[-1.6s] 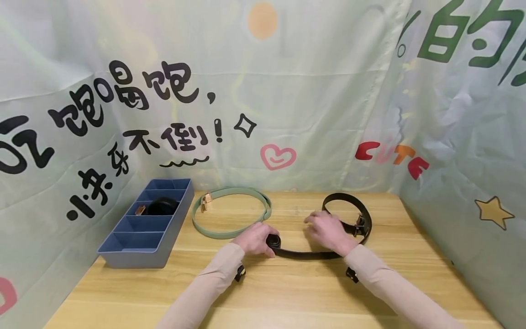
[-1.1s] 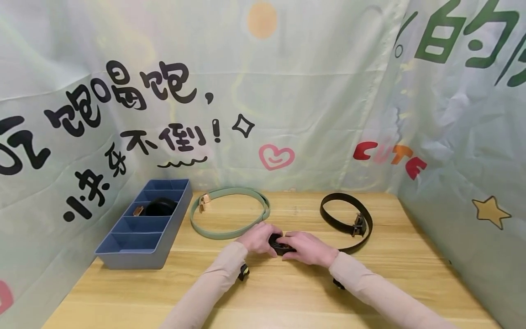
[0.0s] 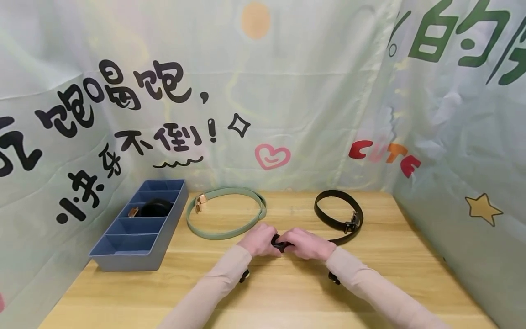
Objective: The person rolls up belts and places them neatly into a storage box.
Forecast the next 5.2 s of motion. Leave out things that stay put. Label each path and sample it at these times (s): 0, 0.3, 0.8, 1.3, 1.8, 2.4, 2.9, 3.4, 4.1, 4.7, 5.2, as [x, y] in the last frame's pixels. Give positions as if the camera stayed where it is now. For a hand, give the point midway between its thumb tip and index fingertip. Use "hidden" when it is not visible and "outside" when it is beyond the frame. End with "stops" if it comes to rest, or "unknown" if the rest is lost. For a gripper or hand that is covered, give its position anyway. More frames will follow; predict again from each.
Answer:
black leather belt with dark buckle: [335, 224] [334, 224] [332, 223] [330, 223] [328, 224] [326, 225] [323, 224] [322, 225] [318, 224] [315, 224] [312, 223]

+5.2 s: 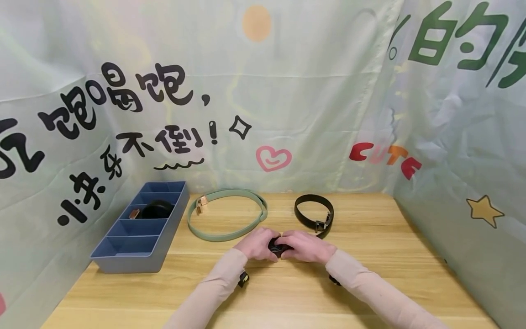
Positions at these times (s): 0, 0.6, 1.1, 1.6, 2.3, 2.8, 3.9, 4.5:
black leather belt with dark buckle: [313, 225] [312, 226] [308, 225] [306, 227] [301, 227] [297, 227] [307, 247] [315, 249]
right hand: [282, 253] [286, 253] [287, 253] [284, 255] [286, 255] [284, 251] [336, 222] [357, 215]

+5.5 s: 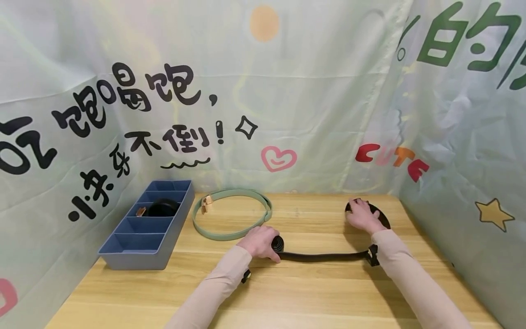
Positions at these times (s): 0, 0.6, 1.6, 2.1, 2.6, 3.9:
black leather belt with dark buckle: [329, 257] [309, 257] [283, 249] stops
right hand: [351, 208] [293, 249] [285, 256] stops

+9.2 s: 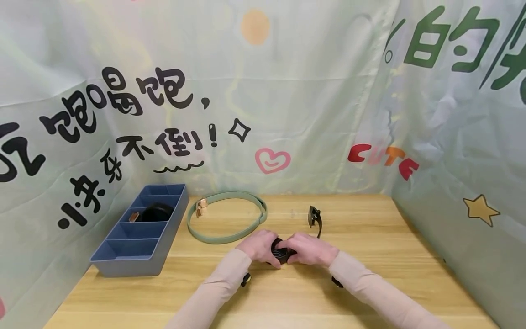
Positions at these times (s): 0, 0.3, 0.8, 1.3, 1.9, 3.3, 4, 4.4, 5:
right hand: [286, 260] [288, 260] [289, 255] [290, 254] [311, 227] [304, 228] [286, 254] stops

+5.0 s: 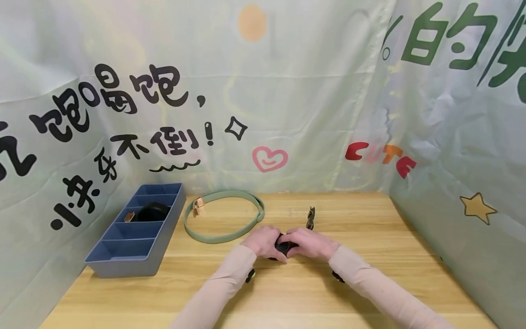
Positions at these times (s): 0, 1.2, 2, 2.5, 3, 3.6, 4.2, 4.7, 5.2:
left hand: [287, 254] [284, 254] [284, 250] [284, 252] [283, 250] [283, 249] [284, 241] [287, 246] [286, 240]
right hand: [287, 252] [285, 253] [284, 251] [285, 251] [283, 250] [292, 242] [285, 246] stops

